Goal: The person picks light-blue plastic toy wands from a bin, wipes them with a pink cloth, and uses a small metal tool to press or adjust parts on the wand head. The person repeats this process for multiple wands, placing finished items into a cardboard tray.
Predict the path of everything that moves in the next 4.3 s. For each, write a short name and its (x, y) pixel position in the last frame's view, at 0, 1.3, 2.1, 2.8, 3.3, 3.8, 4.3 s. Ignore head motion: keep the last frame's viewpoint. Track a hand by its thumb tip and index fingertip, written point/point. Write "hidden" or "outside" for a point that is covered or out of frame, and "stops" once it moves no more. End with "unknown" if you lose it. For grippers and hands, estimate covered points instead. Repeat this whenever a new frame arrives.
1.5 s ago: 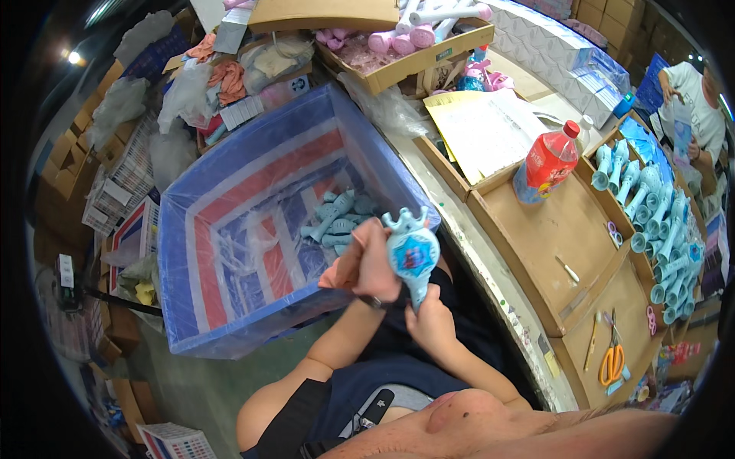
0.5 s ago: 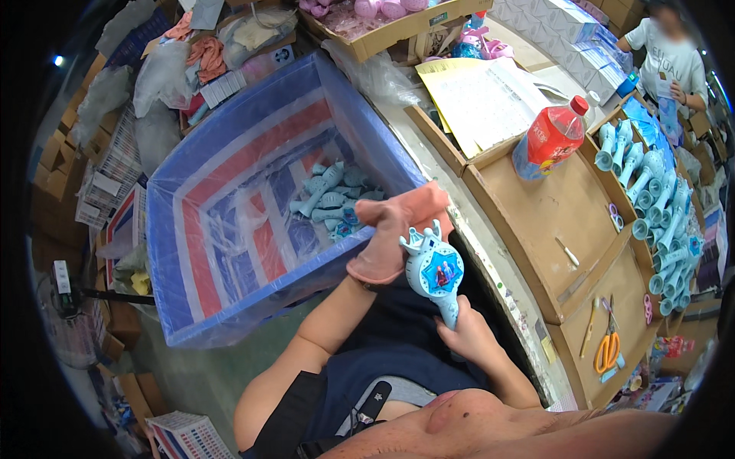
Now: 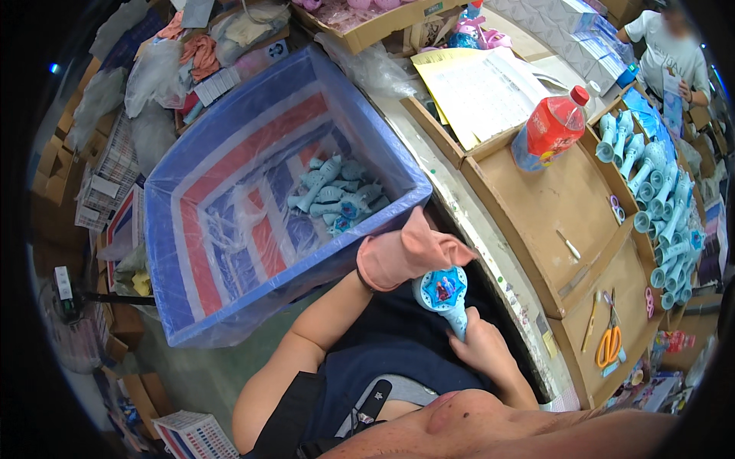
light-blue toy wand: (446, 296) (458, 288) (431, 271) (431, 255) (477, 264) (494, 255) (486, 244)
pink cloth: (408, 252) (411, 274) (384, 248) (394, 274) (417, 299) (421, 290) (412, 298)
left hand: (459, 248)/(446, 245) (465, 290)/(477, 261) (396, 213)/(434, 223) (427, 239)/(453, 255) (463, 309)/(461, 296) (457, 291)/(448, 283) (456, 299)/(453, 291)
right hand: (449, 332)/(465, 323) (447, 283)/(457, 273) (429, 322)/(441, 310) (408, 317)/(407, 293) (509, 236)/(512, 208) (516, 218)/(528, 204) (535, 229)/(512, 202)

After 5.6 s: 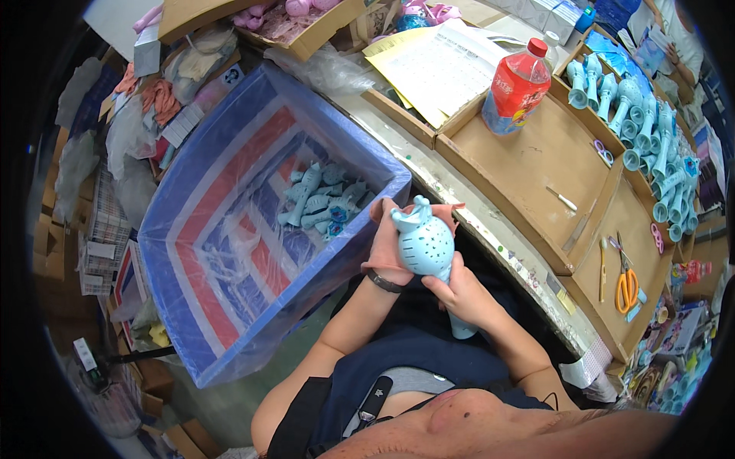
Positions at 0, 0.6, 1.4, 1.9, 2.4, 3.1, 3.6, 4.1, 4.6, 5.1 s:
light-blue toy wand: (433, 262) (434, 261) (442, 253) (443, 241) (455, 200) (599, 131) (629, 101) hidden hidden hidden
light-blue toy wand: hidden hidden hidden hidden hidden hidden hidden (330, 220) (349, 226) (364, 230)
pink cloth: (387, 239) (386, 239) (388, 239) (394, 239) (410, 247) (407, 231) (318, 241) (251, 249) (270, 248) (273, 248)
left hand: (395, 195)/(445, 206) (404, 209)/(429, 213) (396, 192)/(431, 191) (396, 191)/(424, 196) (451, 237)/(457, 213) (404, 198)/(426, 207) (284, 213)/(320, 199) (260, 228)/(244, 219) (280, 233)/(267, 229) (287, 233)/(274, 237)
right hand: (424, 280)/(437, 262) (425, 292)/(421, 272) (446, 270)/(428, 265) (459, 249)/(428, 255) (466, 180)/(435, 185) (604, 199)/(576, 188) (615, 79)/(616, 89) (450, 162)/(447, 155) (382, 244)/(379, 231) (360, 243)/(365, 223)

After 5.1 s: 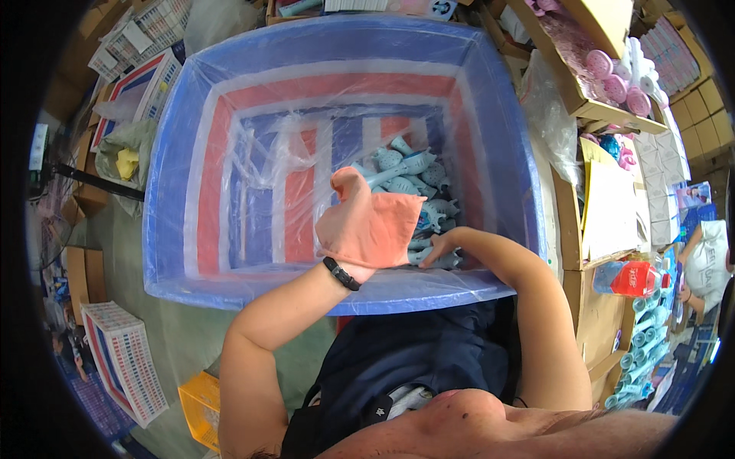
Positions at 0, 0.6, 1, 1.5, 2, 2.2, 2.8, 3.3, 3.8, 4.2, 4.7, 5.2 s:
light-blue toy wand: (434, 255) (561, 220) (550, 304) (513, 323) (508, 321) (505, 348) (517, 306) (508, 331) (483, 345) (484, 348) (485, 347) (511, 347)
pink cloth: (367, 224) (366, 215) (475, 295) (514, 313) (512, 312) (519, 340) (500, 316) (530, 333) (491, 307) (487, 308) (486, 305) (524, 319)
left hand: (399, 224)/(377, 213) (395, 228)/(389, 204) (523, 275)/(521, 272) (552, 294)/(548, 302) (545, 324)/(553, 310) (554, 333)/(560, 331) (535, 274)/(553, 273) (527, 279)/(548, 325) (519, 311)/(521, 307) (511, 314)/(509, 315) (515, 308)/(515, 310) (548, 297)/(558, 311)
right hand: (427, 267)/(432, 244) (580, 219)/(553, 180) (562, 322)/(564, 309) (465, 353)/(477, 340) (465, 340)/(474, 332) (450, 384)/(455, 372) (472, 336)/(485, 332) (461, 369)/(463, 366) (460, 376)/(473, 371) (465, 381)/(477, 375) (466, 380)/(477, 376) (471, 363)/(485, 355)

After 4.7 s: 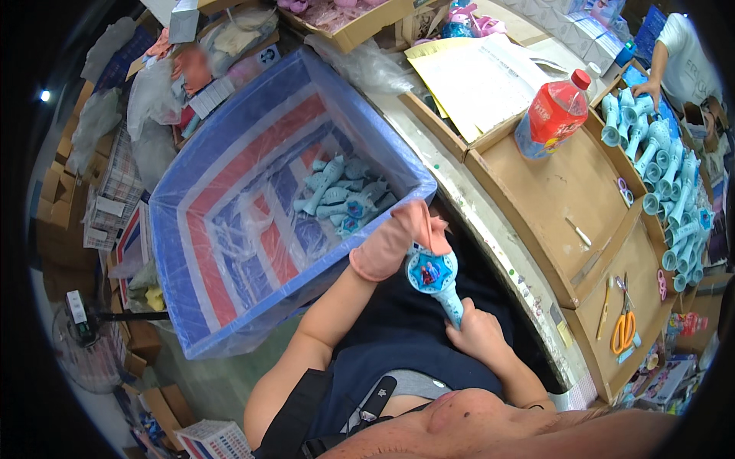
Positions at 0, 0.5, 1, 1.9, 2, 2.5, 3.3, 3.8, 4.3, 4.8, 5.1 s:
light-blue toy wand: (436, 281) (447, 267) (454, 285) (419, 244) (418, 240) (425, 224) (499, 242) (496, 247) (489, 259) (480, 291) (479, 290)
pink cloth: (396, 241) (391, 231) (403, 273) (372, 231) (371, 230) (402, 269) (438, 288) (433, 295) (433, 297) (441, 294) (428, 288)
left hand: (435, 229)/(431, 230) (402, 197)/(437, 203) (451, 258)/(482, 256) (381, 185)/(409, 184) (361, 193)/(404, 180) (414, 227)/(449, 231) (485, 304)/(501, 277) (466, 281)/(474, 302) (464, 267)/(476, 311) (481, 268)/(498, 290) (473, 291)/(482, 282)
right hand: (449, 324)/(463, 315) (445, 305)/(457, 290) (452, 276)/(459, 261) (434, 303)/(448, 283) (429, 302)/(441, 288) (420, 293)/(428, 274) (538, 200)/(536, 181) (549, 201)/(525, 180) (544, 230)/(505, 196) (497, 290)/(517, 241) (493, 304)/(515, 250)

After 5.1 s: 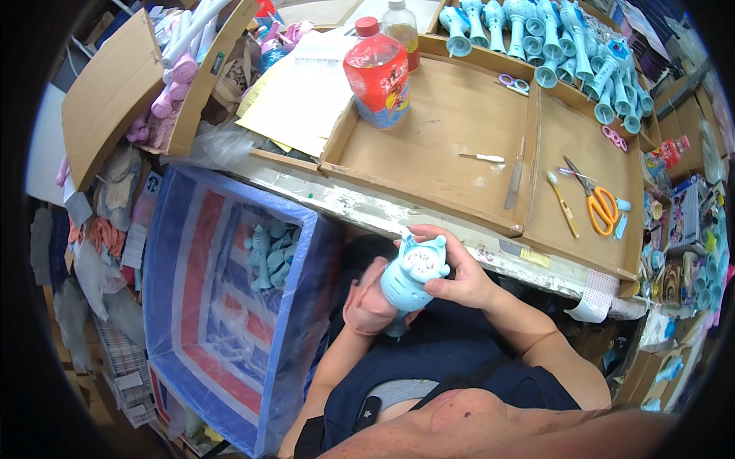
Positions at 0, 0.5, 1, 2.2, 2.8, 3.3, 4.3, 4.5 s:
light-blue toy wand: (409, 279) (436, 263) (434, 258) (436, 260) (449, 256) (459, 271) (456, 245) (456, 242)
pink cloth: (370, 302) (400, 295) (404, 291) (408, 287) (407, 288) (403, 288) (418, 286) (420, 285)
small flat brush tool with metal band: (527, 254) (515, 249) (518, 275) (486, 242) (495, 256) (509, 245) (500, 223) (494, 219)
left hand: (410, 280)/(418, 264) (441, 266)/(433, 240) (437, 277)/(420, 239) (445, 274)/(429, 230) (434, 235)/(459, 247) (439, 292)/(446, 245) (472, 261)/(461, 225) (471, 255)/(465, 221)
right hand: (418, 291)/(411, 227) (492, 277)/(508, 246) (518, 279)/(521, 270) (486, 241)/(491, 235) (502, 242)/(489, 250) (519, 226)/(505, 235) (493, 226)/(500, 224) (488, 225)/(496, 222)

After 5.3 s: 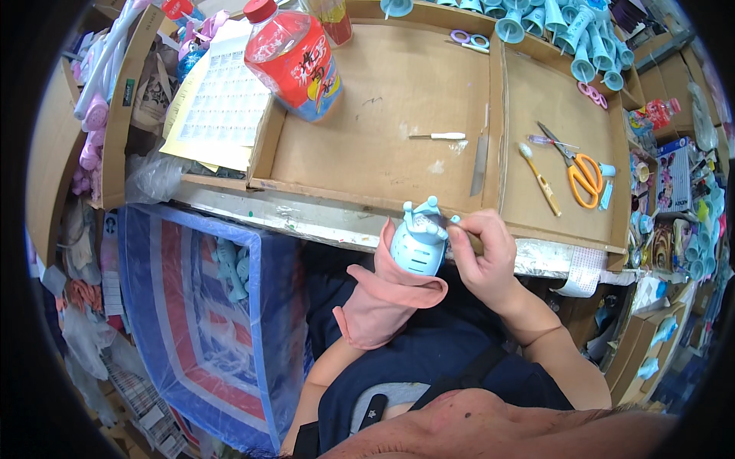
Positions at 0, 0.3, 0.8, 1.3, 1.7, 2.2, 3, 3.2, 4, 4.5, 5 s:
light-blue toy wand: (418, 244) (418, 244) (423, 247) (420, 260) (398, 292) (345, 291) (329, 291) (331, 287) hidden hidden hidden
pink cloth: (385, 298) (385, 298) (387, 301) (382, 302) (349, 319) (345, 338) (309, 333) (311, 342) (240, 374) (218, 373) (208, 378)
small flat brush tool with metal band: (462, 234) (463, 227) (473, 220) (490, 216) (507, 232) (496, 238) (496, 238) (496, 238) (496, 238) hidden hidden
left hand: (427, 248)/(424, 219) (431, 247)/(427, 219) (450, 284)/(415, 221) (439, 293)/(411, 240) (428, 314)/(401, 265) (378, 294)/(332, 272) (251, 306)/(291, 258) (253, 313)/(293, 264) (226, 364)/(211, 365) (204, 364)/(199, 362) (194, 373)/(195, 368)
right hand: (451, 228)/(461, 226) (451, 228)/(462, 224) (467, 225)/(475, 222) (484, 223)/(492, 219) (483, 243)/(492, 232) (412, 253)/(391, 237) (412, 313)/(382, 315) (398, 328)/(387, 298) outside (262, 206)/(254, 204) (290, 263)/(272, 244)

